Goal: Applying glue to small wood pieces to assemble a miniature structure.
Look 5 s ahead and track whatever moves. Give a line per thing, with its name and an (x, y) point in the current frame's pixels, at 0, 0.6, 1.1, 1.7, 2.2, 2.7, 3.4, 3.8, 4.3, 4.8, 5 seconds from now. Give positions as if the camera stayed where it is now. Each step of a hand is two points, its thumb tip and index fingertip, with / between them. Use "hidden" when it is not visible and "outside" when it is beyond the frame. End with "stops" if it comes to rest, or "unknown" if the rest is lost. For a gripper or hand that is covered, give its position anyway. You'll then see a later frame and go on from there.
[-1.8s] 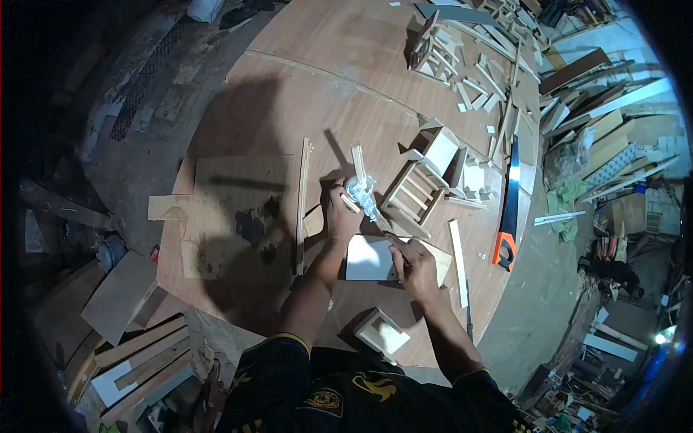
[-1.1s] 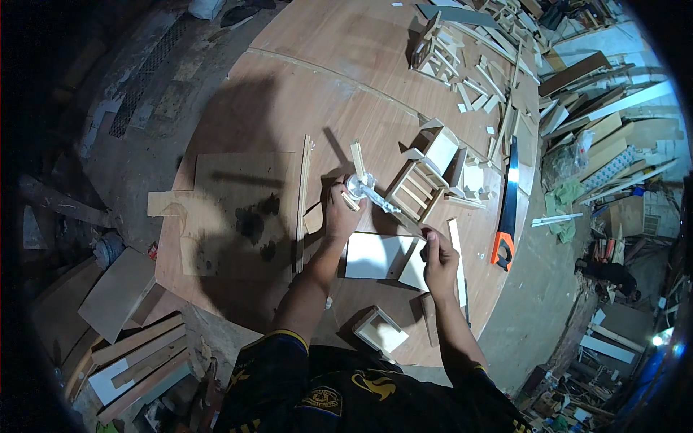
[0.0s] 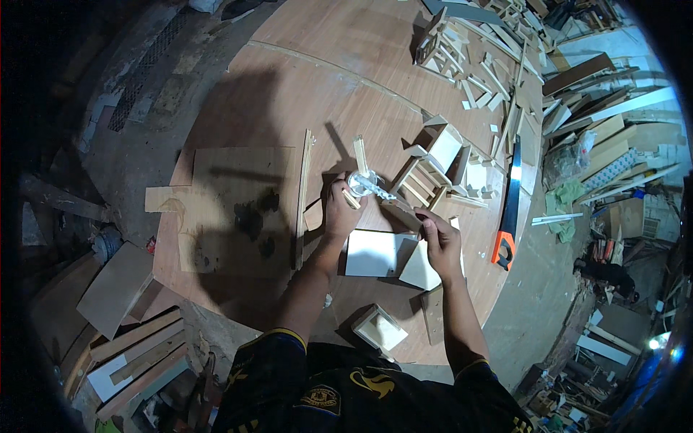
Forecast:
glue-coated wooden spreader stick: (394, 201) (384, 216) (379, 221) (380, 223) (390, 227) (392, 219) (387, 218) (383, 215) (378, 215) (400, 227) (415, 227)
short flat wooden stirring stick: (361, 156) (356, 165) (353, 174) (356, 173) (352, 173) (351, 181) stops
left hand: (365, 196)/(346, 185) (369, 198)/(350, 185) (371, 201)/(351, 189) (368, 198)/(349, 187) (371, 197)/(349, 186) (374, 201)/(350, 187) (377, 199)/(353, 187) (372, 196)/(350, 187) (356, 196)/(352, 187) (372, 199)/(347, 183) (361, 207)/(333, 194)
right hand: (425, 220)/(418, 212) (394, 239)/(396, 227) (384, 249)/(386, 235) (392, 269)/(391, 252) (421, 260)/(414, 248) (429, 248)/(413, 241) (419, 242)/(407, 234) (396, 241)/(400, 222) (389, 245)/(388, 225) (421, 261)/(420, 247) (447, 262)/(433, 258)

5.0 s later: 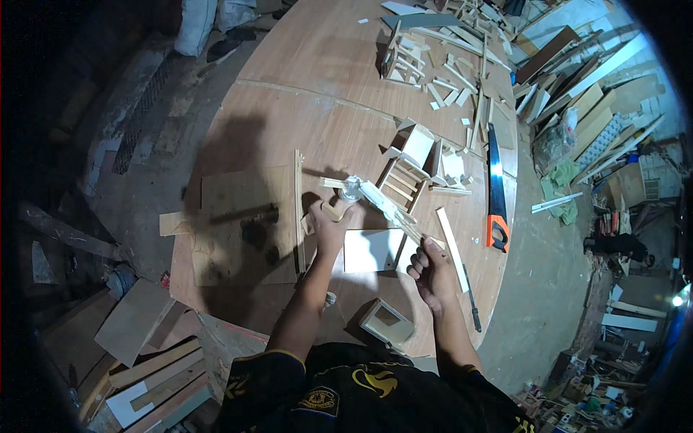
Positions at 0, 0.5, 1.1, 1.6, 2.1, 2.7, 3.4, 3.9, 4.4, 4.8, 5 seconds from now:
glue-coated wooden spreader stick: (394, 213) (428, 265) (488, 328) (491, 333) (489, 331) (482, 332) (469, 380) (474, 364) (464, 370) stops
small square plywood panel: (330, 211) (330, 280) (422, 364) (393, 376) (389, 371) (388, 370) (435, 412) (443, 403) (441, 405) (447, 402) (452, 395)
left hand: (351, 211)/(324, 203) (302, 264)/(338, 257) (414, 375)/(425, 338) (401, 386)/(380, 364) (385, 369)/(389, 360) (381, 372)/(393, 356) (423, 414)/(424, 426) (429, 404)/(430, 418) (429, 406)/(432, 419) (432, 406)/(431, 418) (435, 399)/(438, 411)
right hand: (428, 240)/(416, 239) (464, 309)/(447, 283) (509, 357)/(498, 334) (512, 358)/(503, 338) (511, 354)/(499, 334) (506, 354)/(494, 334) (502, 382)/(496, 368) (505, 372)/(499, 354) (493, 373)/(490, 359) (497, 368)/(497, 360) (499, 368)/(499, 361)

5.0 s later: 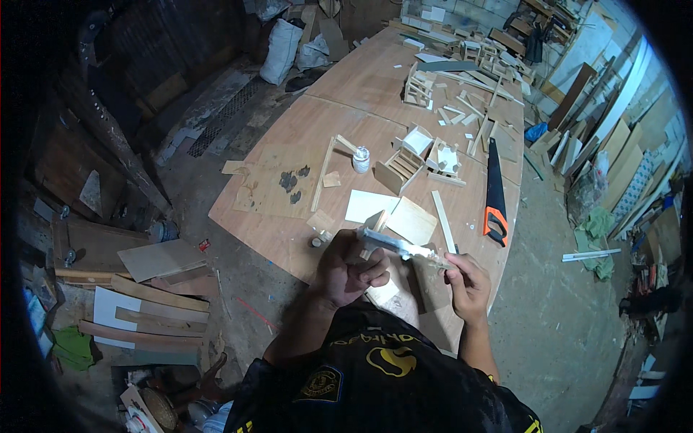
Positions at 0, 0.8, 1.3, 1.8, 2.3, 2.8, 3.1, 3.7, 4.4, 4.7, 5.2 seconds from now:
glue-coated wooden spreader stick: (407, 250) (402, 241) (405, 233) (397, 244) (394, 230) (403, 236) (408, 228) (406, 255) (417, 230) (409, 232) (417, 234)
small square plywood panel: (371, 233) (365, 230) (362, 232) (362, 229) (377, 229) (376, 239) (371, 237) (362, 230) (362, 234) (357, 236) (354, 239)
left hand: (353, 228)/(356, 255) (348, 225)/(359, 244) (349, 224)/(355, 248) (344, 224)/(362, 239) (355, 225)/(377, 236) (357, 227)/(375, 246) (359, 227)/(373, 245) (344, 224)/(363, 238) (342, 223)/(363, 235) (340, 224)/(369, 224) (343, 230)/(351, 249)
right hand: (449, 270)/(445, 255) (447, 263)/(444, 250) (450, 257)/(446, 243) (440, 261)/(436, 247) (439, 259)/(434, 242) (440, 263)/(432, 254) (444, 268)/(444, 248) (456, 263)/(442, 251) (461, 248)/(446, 241) (451, 250)/(438, 242) (458, 254)/(443, 246)

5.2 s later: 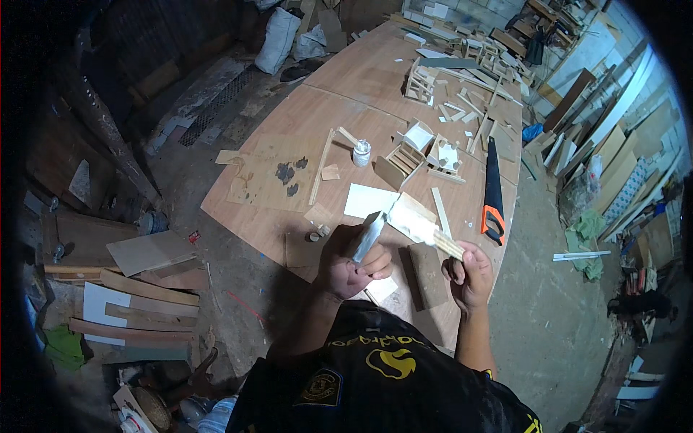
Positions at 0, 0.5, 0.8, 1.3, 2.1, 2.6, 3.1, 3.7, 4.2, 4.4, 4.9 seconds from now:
glue-coated wooden spreader stick: (427, 233) (441, 238) (431, 253) (428, 264) (428, 260) (415, 249) (374, 237) (410, 237) (427, 266) (433, 281) (443, 281)
small square plywood panel: (367, 237) (366, 246) (364, 263) (365, 273) (377, 267) (354, 244) (325, 228) (342, 218) (340, 226) (350, 229) (353, 237)
left hand: (355, 228)/(364, 247) (352, 250)/(357, 242) (354, 256)/(368, 252) (337, 262)/(358, 266) (363, 254)/(365, 282) (336, 225)/(345, 252) (322, 209)/(328, 225) (329, 216)/(340, 221) (335, 234)/(335, 229) (345, 235)/(341, 229) (349, 240)/(345, 230)
right hand: (467, 254)/(452, 245) (479, 266)/(466, 254) (477, 272)/(467, 260) (475, 282)/(463, 270) (469, 286)/(459, 272) (456, 270)/(443, 259) (417, 260)/(408, 249) (428, 276)/(422, 265) (439, 307)/(436, 295) (441, 322)/(438, 311) unknown

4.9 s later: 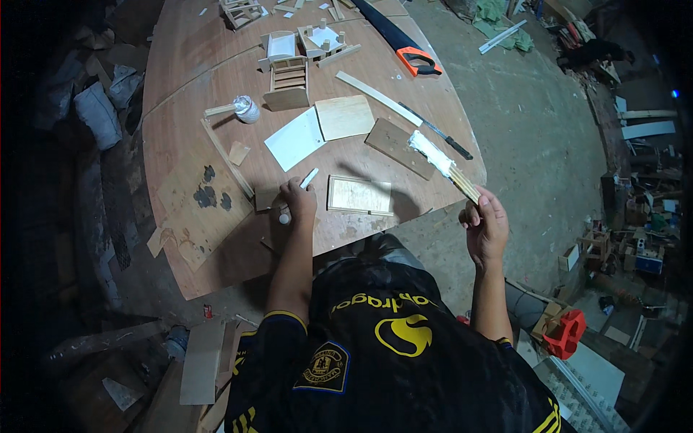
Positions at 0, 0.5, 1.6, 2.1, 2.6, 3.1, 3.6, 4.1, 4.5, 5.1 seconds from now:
glue-coated wooden spreader stick: (434, 153) (440, 144) (438, 121) (433, 123) (429, 123) (425, 123) (428, 122) (429, 122) stops
left hand: (308, 186)/(297, 181) (305, 193)/(297, 190) (319, 206)/(308, 197) (378, 224)/(376, 213) (382, 213)/(379, 205) (381, 217)/(380, 206) (377, 217)/(377, 207) (375, 219)/(375, 203) (370, 220)/(365, 200) (370, 216)/(373, 207)

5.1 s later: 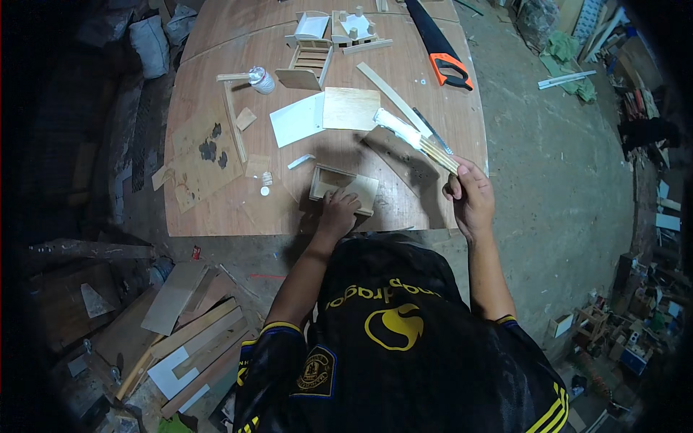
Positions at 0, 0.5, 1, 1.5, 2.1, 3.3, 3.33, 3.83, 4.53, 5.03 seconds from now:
glue-coated wooden spreader stick: (418, 141) (422, 140) (399, 173) (380, 196) (360, 173) (347, 189) (344, 188) (361, 159) (343, 173) (377, 166)
small thick plywood panel: (328, 201) (327, 201) (328, 187) (325, 178) (290, 157) (291, 134) (291, 134) (273, 131) (262, 124) (251, 130)
left hand: (352, 214)/(358, 206) (357, 199)/(354, 190) (315, 189)/(335, 188) (294, 184)/(328, 180) (254, 159)/(276, 178) (272, 134)/(291, 145) (273, 134)/(292, 145) (270, 133)/(270, 152) (254, 128)/(262, 137) (247, 129)/(253, 150)
right hand: (463, 168)/(448, 159) (466, 169)/(451, 159) (455, 176)/(437, 171) (434, 187)/(419, 181) (421, 201)/(413, 178) (412, 205)/(414, 192) (408, 207)/(410, 193) (400, 205)/(405, 178) (391, 207)/(392, 178) (424, 210)/(425, 180)

